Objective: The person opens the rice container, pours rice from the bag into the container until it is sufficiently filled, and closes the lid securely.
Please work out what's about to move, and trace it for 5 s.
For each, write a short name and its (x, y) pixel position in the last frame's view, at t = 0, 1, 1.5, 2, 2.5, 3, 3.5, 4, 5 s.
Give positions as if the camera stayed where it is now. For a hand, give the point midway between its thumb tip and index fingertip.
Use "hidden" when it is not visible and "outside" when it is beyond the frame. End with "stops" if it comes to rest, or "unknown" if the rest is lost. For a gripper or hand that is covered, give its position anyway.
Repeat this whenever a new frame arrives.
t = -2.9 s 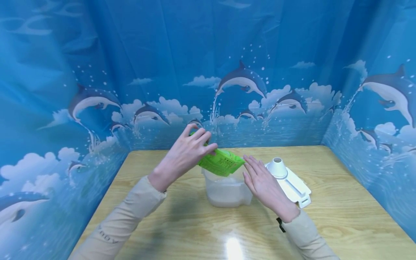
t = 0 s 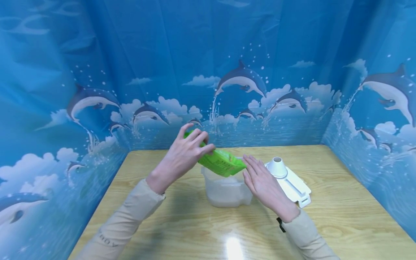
green rice bag: (213, 157) (217, 160) (216, 155) (210, 153) (207, 156) (203, 155) (198, 156) (192, 157) (181, 163)
left hand: (206, 150) (210, 151) (208, 148) (199, 147) (191, 151) (184, 153) (180, 156) (175, 158) (166, 165)

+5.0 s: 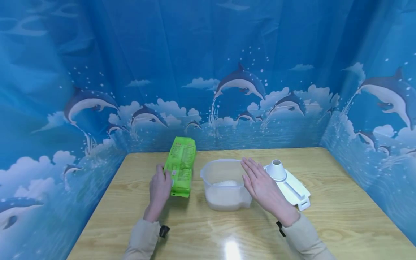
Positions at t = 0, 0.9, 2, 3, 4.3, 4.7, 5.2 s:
green rice bag: (180, 166) (178, 174) (175, 178) (177, 178) (173, 180) stops
left hand: (165, 168) (164, 174) (161, 179) (169, 165) (214, 167) unknown
right hand: (242, 170) (242, 170) (242, 170) (242, 170) (242, 170) (242, 170) (250, 167)

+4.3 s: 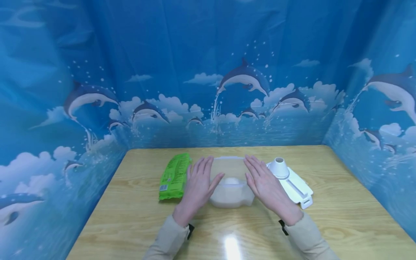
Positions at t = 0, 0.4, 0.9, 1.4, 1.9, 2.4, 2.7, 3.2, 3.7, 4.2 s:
white lid with funnel spout: (290, 181) (290, 181) (290, 181) (290, 181) (286, 182) (286, 180) (285, 179) (286, 174) (286, 170) (286, 164)
right hand: (245, 168) (245, 168) (254, 166) (286, 173) (292, 181) (292, 177) (293, 174) (294, 172) (295, 165) (297, 160)

